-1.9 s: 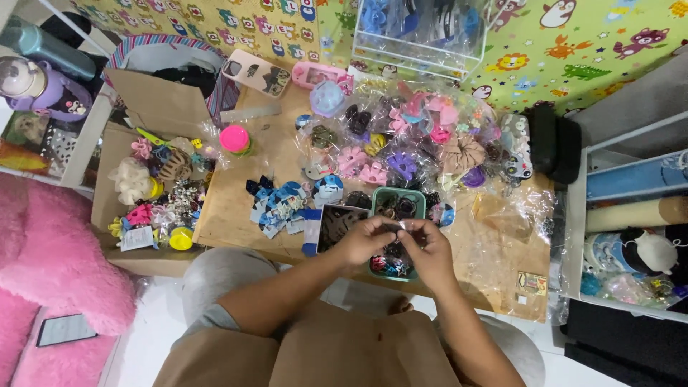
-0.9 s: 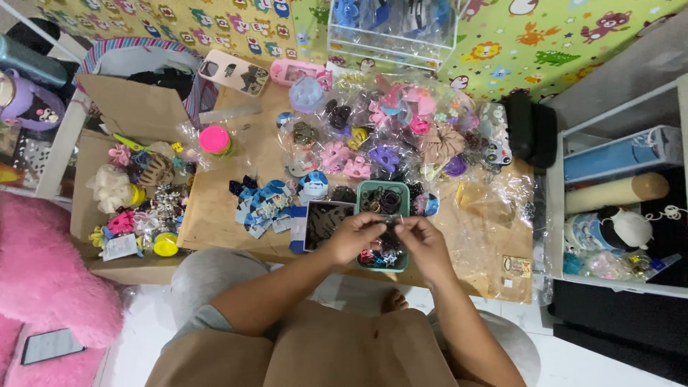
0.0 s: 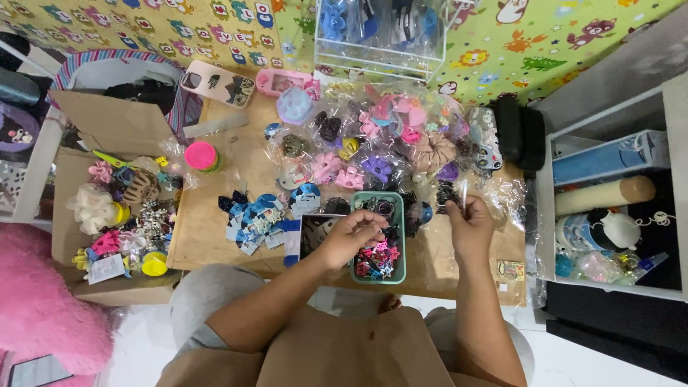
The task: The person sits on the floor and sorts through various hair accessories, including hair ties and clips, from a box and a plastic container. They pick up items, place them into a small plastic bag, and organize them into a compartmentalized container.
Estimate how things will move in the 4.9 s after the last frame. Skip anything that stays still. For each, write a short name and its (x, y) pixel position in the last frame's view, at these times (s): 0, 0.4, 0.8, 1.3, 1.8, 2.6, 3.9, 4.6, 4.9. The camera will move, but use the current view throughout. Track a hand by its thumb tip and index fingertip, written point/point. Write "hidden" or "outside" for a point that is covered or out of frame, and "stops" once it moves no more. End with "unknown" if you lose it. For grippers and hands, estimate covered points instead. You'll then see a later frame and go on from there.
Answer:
small clear bag with black hair accessory: (448, 197) (419, 198) (413, 195) (417, 193) (411, 206) (411, 206) hidden hidden hidden
small empty clear plastic bag: hidden hidden hidden hidden hidden (454, 257) (416, 228) (384, 242) (365, 244)
left hand: (376, 226)/(383, 218) (373, 219)/(380, 214) (374, 218)/(379, 213) (373, 225)/(380, 218) (384, 261)/(384, 256) (399, 283)/(407, 269) (404, 241)/(402, 234) (368, 252)/(367, 248) (352, 250)/(352, 247)
right hand: (449, 204)/(455, 202) (425, 204)/(427, 200) (411, 204)/(415, 201) (417, 198)/(426, 182) (384, 263)/(381, 252) (437, 260)/(449, 242) (410, 256)/(415, 256) (394, 254)/(399, 240) (374, 260)/(376, 250)

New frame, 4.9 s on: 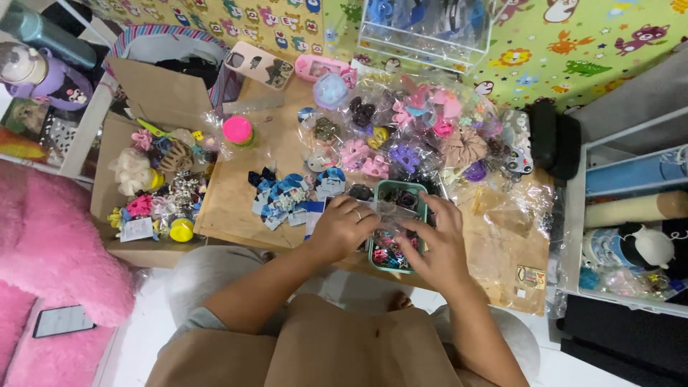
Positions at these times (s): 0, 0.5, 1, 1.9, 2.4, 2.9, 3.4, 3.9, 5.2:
small empty clear plastic bag: (391, 217) (380, 222) (384, 225) (386, 234) (381, 236) (382, 235) (385, 234) stops
left hand: (378, 223)/(377, 221) (373, 229)/(374, 216) (375, 235)/(378, 222) (385, 262)/(387, 241) (376, 248)/(378, 241) (379, 241)/(370, 234) (376, 238)/(380, 228) (373, 221)/(386, 222) (384, 223)/(388, 222)
right hand: (399, 232)/(402, 223) (381, 235)/(383, 232) (393, 228)/(391, 225) (399, 238)/(395, 238) (383, 249)/(385, 250) (389, 256)/(385, 257) (394, 248)/(393, 244) (383, 238)/(385, 238) (383, 241)/(390, 243)

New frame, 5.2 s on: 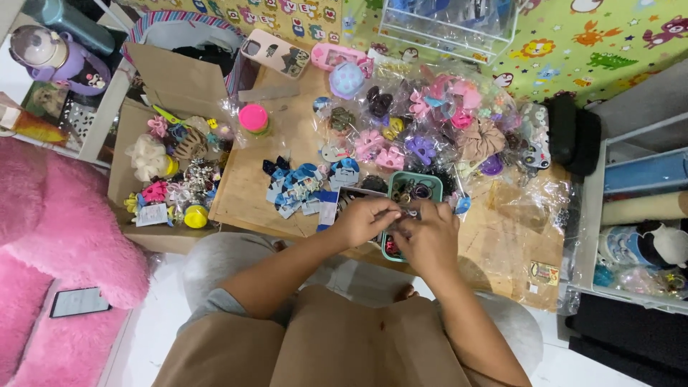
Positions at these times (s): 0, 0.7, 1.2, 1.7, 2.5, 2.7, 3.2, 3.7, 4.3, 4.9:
small empty clear plastic bag: (399, 220) (381, 217) (385, 219) (399, 215) (392, 223) (391, 223) (382, 216) (376, 206) (361, 208) (283, 194)
left hand: (398, 213)/(402, 213) (385, 197)/(384, 196) (388, 197)/(387, 194) (384, 201)/(382, 206) (373, 203)/(380, 205) (379, 230)/(390, 216) (367, 200)/(368, 198) (365, 204)/(364, 201) (351, 206)/(356, 192) (277, 187)/(278, 174)
right hand: (396, 232)/(403, 233) (386, 242)/(388, 242) (391, 247)/(393, 251) (399, 238)/(400, 238) (418, 251)/(404, 254) (411, 253)/(397, 258) (438, 223)/(428, 217) (394, 209)/(405, 196) (373, 202)/(365, 192) (294, 189)/(283, 187)

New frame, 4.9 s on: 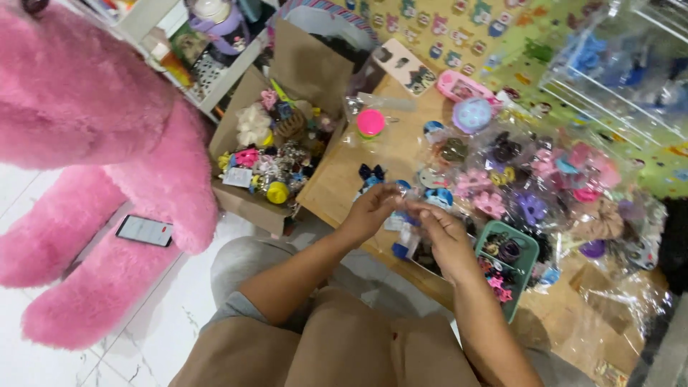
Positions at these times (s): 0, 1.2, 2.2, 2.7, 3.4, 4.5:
small empty clear plastic bag: (404, 207) (302, 175) (317, 162) (351, 182) (454, 267) (484, 291)
hot pink claw hair clip: (246, 158) (246, 158) (251, 148) (275, 139) (435, 294) (452, 288)
left hand: (399, 199)/(401, 186) (320, 201)/(296, 129) (261, 156)/(253, 142) (287, 145)/(279, 134) (441, 315)/(445, 289) (456, 309)/(457, 286)
right hand: (424, 209)/(410, 202) (308, 157)/(303, 161) (329, 166)/(323, 165) (366, 193)/(356, 186) (472, 284)/(454, 273) (501, 288)/(511, 277)

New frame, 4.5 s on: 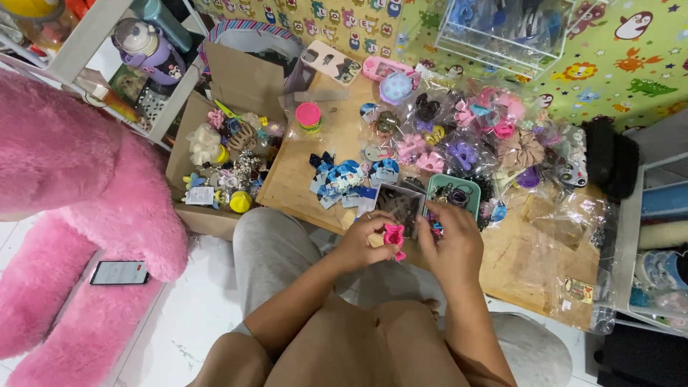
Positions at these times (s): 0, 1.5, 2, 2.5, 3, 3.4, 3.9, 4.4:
small empty clear plastic bag: (413, 228) (409, 249) (408, 241) (404, 250) (412, 254) (403, 255) stops
hot pink claw hair clip: (393, 238) (447, 264) (436, 262) (441, 259) (468, 257) (445, 269) (439, 261) (434, 249)
left hand: (398, 252)/(395, 234) (397, 244)/(388, 247) (398, 250)/(389, 251) (393, 252)/(378, 250) (388, 258)/(372, 257) (389, 262)/(372, 260) (393, 250)/(415, 238) (400, 252)/(413, 237)
right hand: (420, 218)/(425, 206) (426, 265)/(432, 242) (417, 266)/(422, 232) (422, 259)/(424, 235) (450, 254)/(445, 248) (419, 267)/(416, 265) (419, 265)/(419, 263) (421, 260)/(424, 257)

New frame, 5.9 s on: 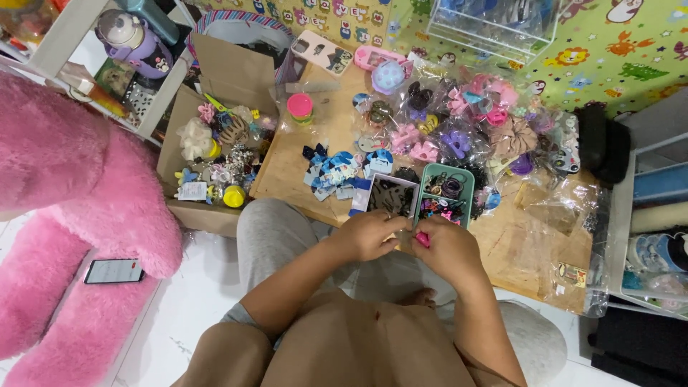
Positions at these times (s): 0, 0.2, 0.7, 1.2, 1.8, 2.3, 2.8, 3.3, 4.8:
small empty clear plastic bag: (405, 239) (405, 240) (405, 241) (401, 235) (394, 222) (397, 221) (397, 219) (394, 221) (394, 230)
hot pink claw hair clip: (424, 239) (425, 238) (424, 235) (422, 233) (443, 232) (444, 229) (443, 220) (407, 224) (404, 229)
left hand: (396, 242)/(405, 229) (393, 242)/(400, 233) (398, 244)/(387, 242) (389, 229)/(391, 231) (379, 222)/(395, 210) (383, 223)/(397, 207) (381, 222)/(396, 203) (387, 227)/(401, 206) (385, 225)/(405, 208)
right hand: (412, 245)/(419, 243) (416, 242)/(421, 244) (413, 239)/(421, 240) (411, 233)/(418, 235) (451, 210)/(446, 210) (461, 219)/(458, 207) (442, 225)/(464, 198) (397, 235)/(409, 215) (396, 241)/(406, 226)

